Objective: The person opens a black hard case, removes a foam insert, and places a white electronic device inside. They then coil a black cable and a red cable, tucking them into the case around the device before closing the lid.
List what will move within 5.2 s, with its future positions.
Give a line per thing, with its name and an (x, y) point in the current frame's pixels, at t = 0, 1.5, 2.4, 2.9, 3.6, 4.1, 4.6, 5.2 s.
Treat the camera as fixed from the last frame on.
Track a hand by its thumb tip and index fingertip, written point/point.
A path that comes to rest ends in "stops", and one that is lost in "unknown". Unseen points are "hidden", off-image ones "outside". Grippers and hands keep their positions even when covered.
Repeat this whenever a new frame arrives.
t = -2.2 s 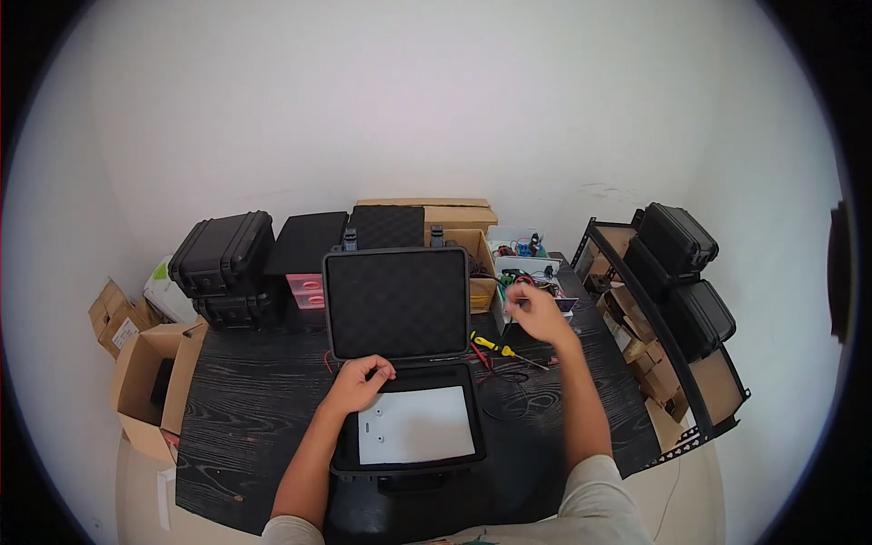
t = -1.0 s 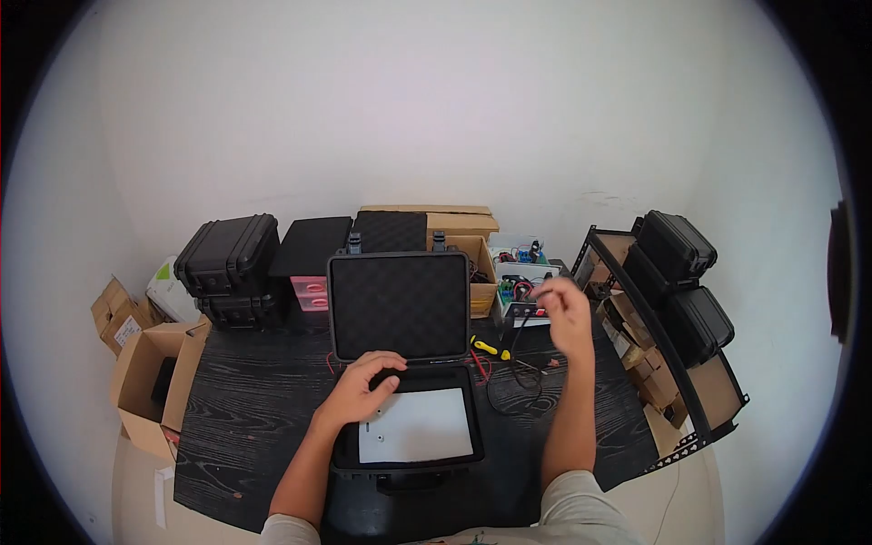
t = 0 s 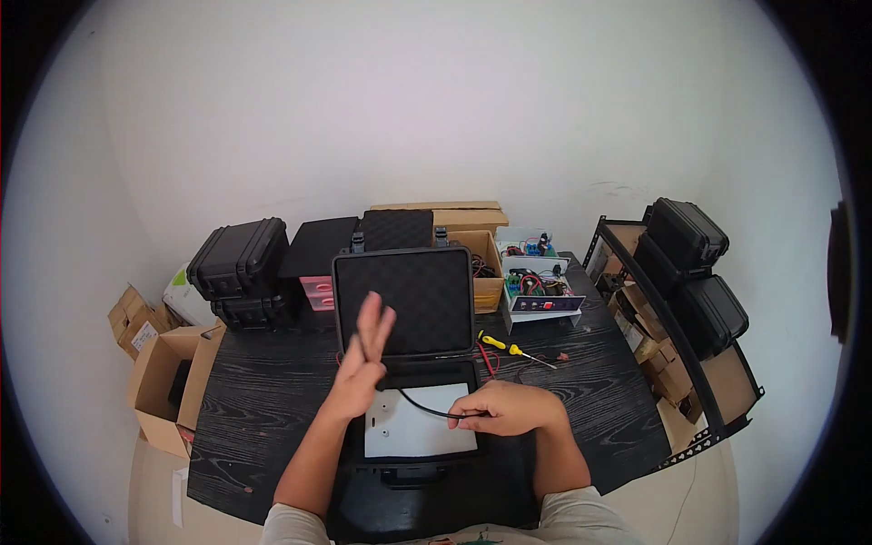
black cable: (420, 406) (408, 405) (397, 355) (430, 404) (407, 373) (408, 367) (407, 375) (418, 411)
left hand: (383, 375)/(379, 302) (389, 426)/(444, 383) (389, 346)/(391, 300) (428, 421)/(456, 426) (385, 383)/(430, 399) (394, 377)/(436, 390) (418, 349)/(436, 355) (417, 419)/(415, 437)
right hand: (460, 427)/(450, 422) (479, 359)/(467, 356) (442, 393)/(450, 392) (465, 388)/(464, 381) (486, 375)/(484, 379) (442, 370)/(428, 350) (425, 400)/(426, 394) (416, 422)/(412, 405)

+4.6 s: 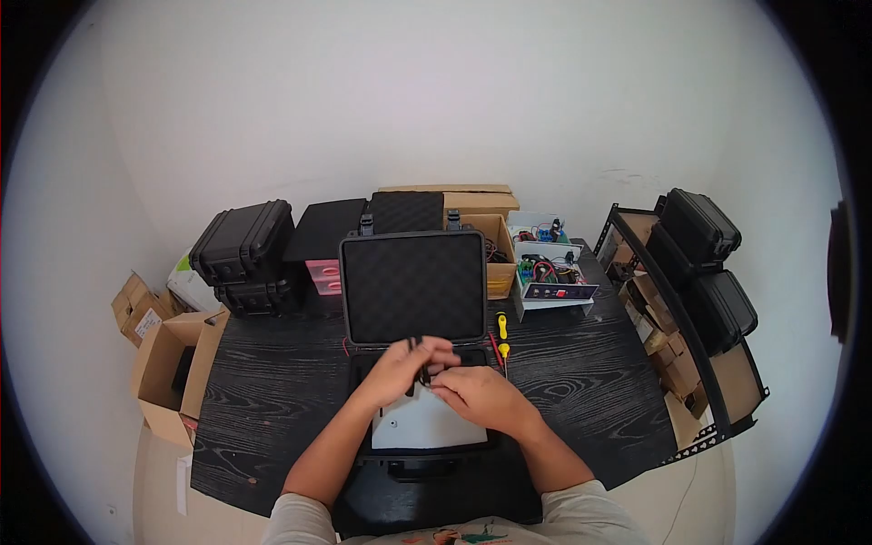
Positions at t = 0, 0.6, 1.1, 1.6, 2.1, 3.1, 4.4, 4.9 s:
black cable: (418, 365) (427, 402) (333, 366) (337, 366) (340, 373) (354, 372) hidden hidden
left hand: (430, 338)/(448, 343) (427, 411)/(425, 429) (350, 379)/(342, 342) (350, 372)/(345, 350) (353, 383)/(347, 357) (362, 380)/(361, 363) (383, 382)/(379, 349) (391, 390)/(385, 359)
right hand: (437, 391)/(438, 385) (427, 415)/(423, 397) (357, 353)/(349, 343) (359, 360)/(354, 354) (360, 366)/(359, 358) (399, 368)/(395, 360) (400, 385)/(392, 367) (410, 351)/(410, 345)

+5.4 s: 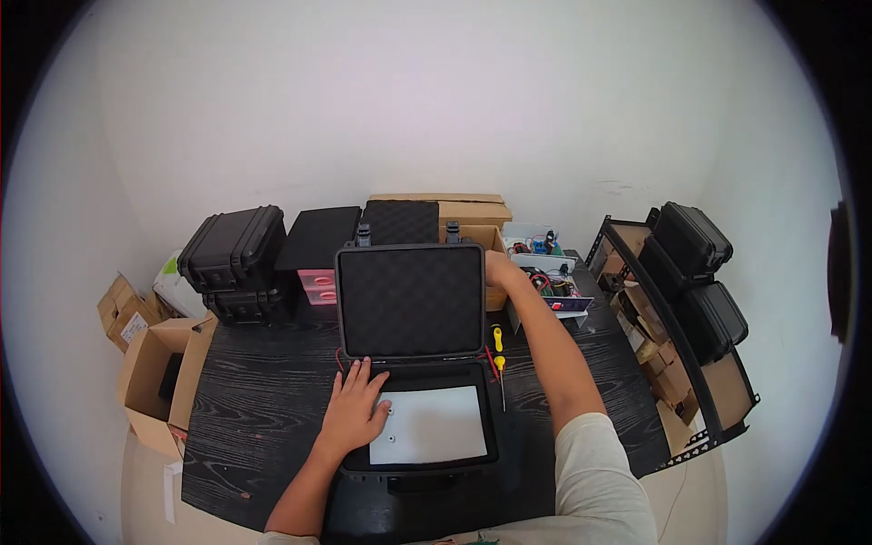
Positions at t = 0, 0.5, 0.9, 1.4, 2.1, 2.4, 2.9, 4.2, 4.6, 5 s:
red and black alligator-clip cable: hidden (493, 255) (509, 232) (523, 346) (467, 354) (474, 345) (506, 380) (429, 380) (422, 397) (429, 389)
left hand: (386, 405)/(383, 373) (385, 403)/(379, 371) (377, 397)/(366, 363) (403, 402)/(395, 361) (432, 408)/(444, 417) (433, 403)/(439, 415) (428, 398)/(429, 416) (347, 354)/(385, 336) (378, 344)/(399, 317) (424, 389)/(428, 334)
right hand: (477, 271)/(475, 263) (487, 237)/(496, 246) (526, 213)/(522, 221) (543, 321)/(536, 322) (489, 273)/(494, 274) (519, 259)/(528, 232) (606, 322)/(597, 320) (444, 389)/(441, 387) (434, 419)/(442, 417) (445, 404)/(453, 402)

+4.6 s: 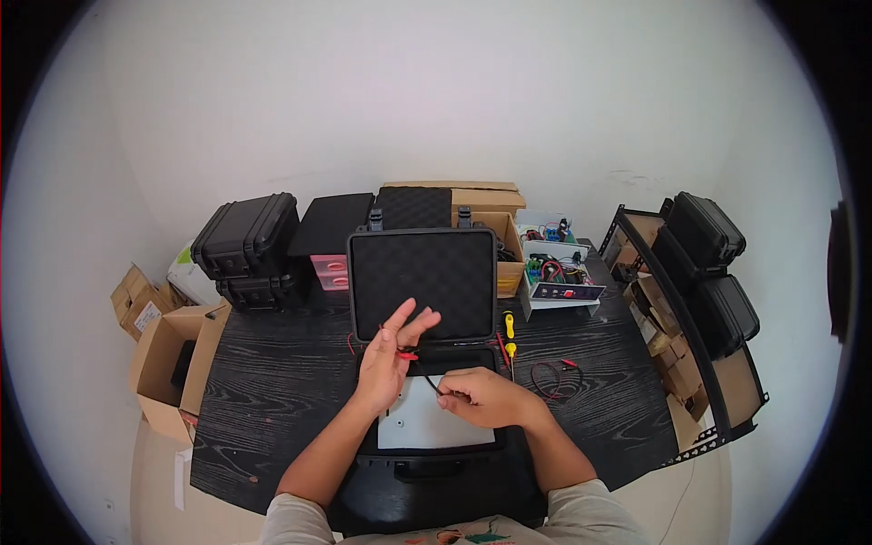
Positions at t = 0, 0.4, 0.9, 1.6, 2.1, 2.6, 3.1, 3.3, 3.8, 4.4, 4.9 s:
red and black alligator-clip cable: (431, 380) (438, 373) (451, 386) (444, 395) (415, 358) (415, 358) (451, 383) (441, 378) (398, 351) (441, 380) (437, 404)
left hand: (388, 326)/(410, 300) (433, 373)/(438, 318) (459, 398)/(466, 398) (444, 387)/(454, 423) (368, 334)/(397, 322) (420, 352)/(427, 331) (452, 400)/(460, 411) (444, 389)/(450, 414) (365, 328)/(386, 314) (450, 387)/(453, 402) (444, 404)/(448, 428)
right hand: (442, 403)/(450, 402) (453, 388)/(461, 386) (453, 385)/(452, 378) (456, 374)/(452, 369) (459, 364)/(453, 360) (448, 368)/(448, 374) (454, 370)/(455, 365) (461, 363)/(460, 358) (456, 368)/(459, 364) (455, 376)/(457, 373) (457, 384)/(462, 388)

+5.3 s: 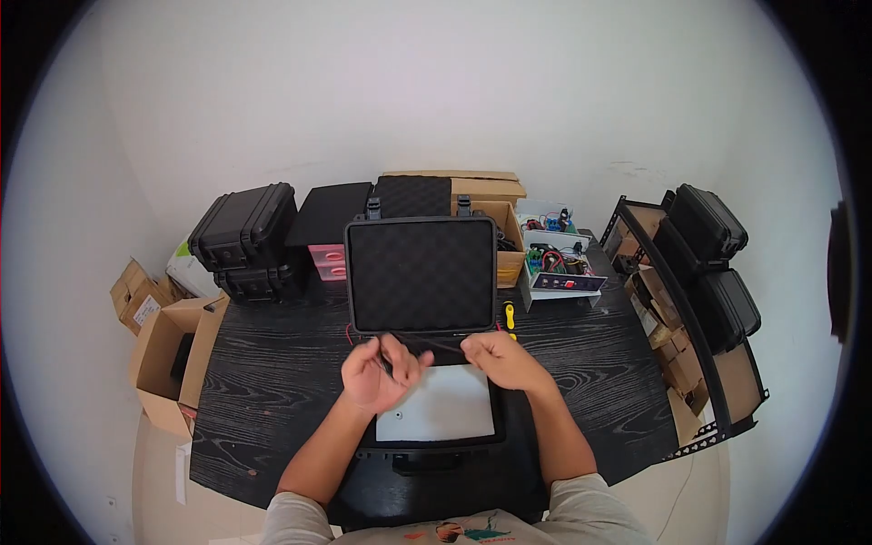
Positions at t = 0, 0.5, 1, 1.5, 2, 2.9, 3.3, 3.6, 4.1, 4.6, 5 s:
red and black alligator-clip cable: (409, 345) (387, 336) (438, 369) (427, 386) (408, 347) (399, 344) (415, 332) (412, 342) (420, 379) (407, 349) (406, 358)
left hand: (366, 339)/(393, 361) (365, 317)/(376, 314) (448, 365)/(450, 391) (414, 393)/(407, 421) (357, 338)/(363, 371) (345, 321)/(353, 341) (353, 328)/(357, 358) (347, 326)/(354, 356) (403, 385)/(396, 412) (372, 350)/(381, 379) (357, 359)/(363, 387)
right hand: (462, 348)/(469, 363) (447, 377)/(447, 375) (456, 367)/(461, 363) (450, 375)/(452, 379) (448, 361)/(439, 350) (437, 364)/(435, 354) (466, 331)/(475, 327) (456, 338)/(461, 324) (436, 373)/(420, 360) (433, 362)/(429, 356) (433, 368)/(425, 368)

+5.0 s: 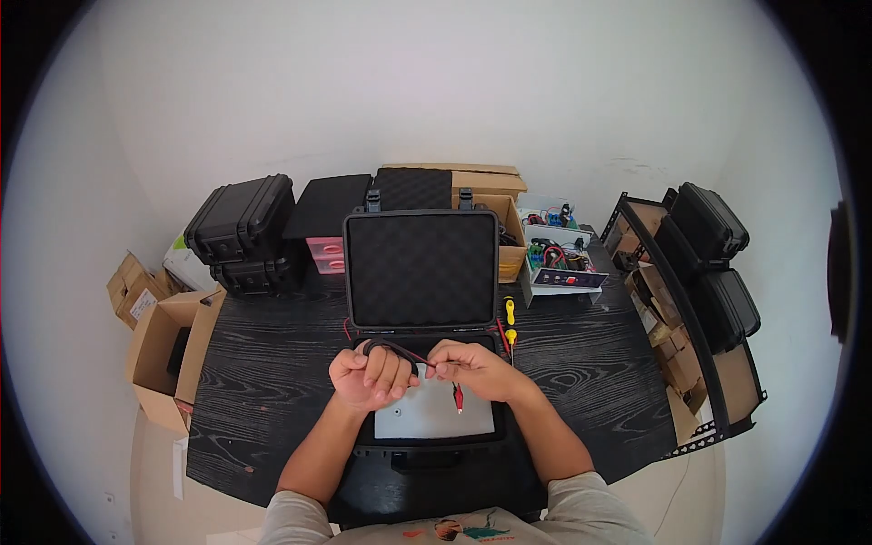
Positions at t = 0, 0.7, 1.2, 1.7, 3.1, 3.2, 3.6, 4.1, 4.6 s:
red and black alligator-clip cable: (406, 354) (393, 343) (395, 343) (415, 375) (390, 346) (386, 339) (410, 352) stops
left hand: (355, 355)/(362, 385) (364, 317)/(382, 321) (349, 324)/(359, 333) (405, 368)/(398, 401) (359, 329)/(365, 334) (360, 323)/(368, 324) (405, 333)/(426, 343) (399, 337)/(435, 334) (405, 339)/(441, 324)
right hand: (434, 365)/(425, 365) (433, 362)/(429, 355) (445, 343)/(456, 343) (444, 360)/(434, 336) (451, 364)/(443, 364) (445, 369)/(429, 365) (429, 370)/(421, 358) (427, 363)/(429, 353) (423, 371)/(427, 359)

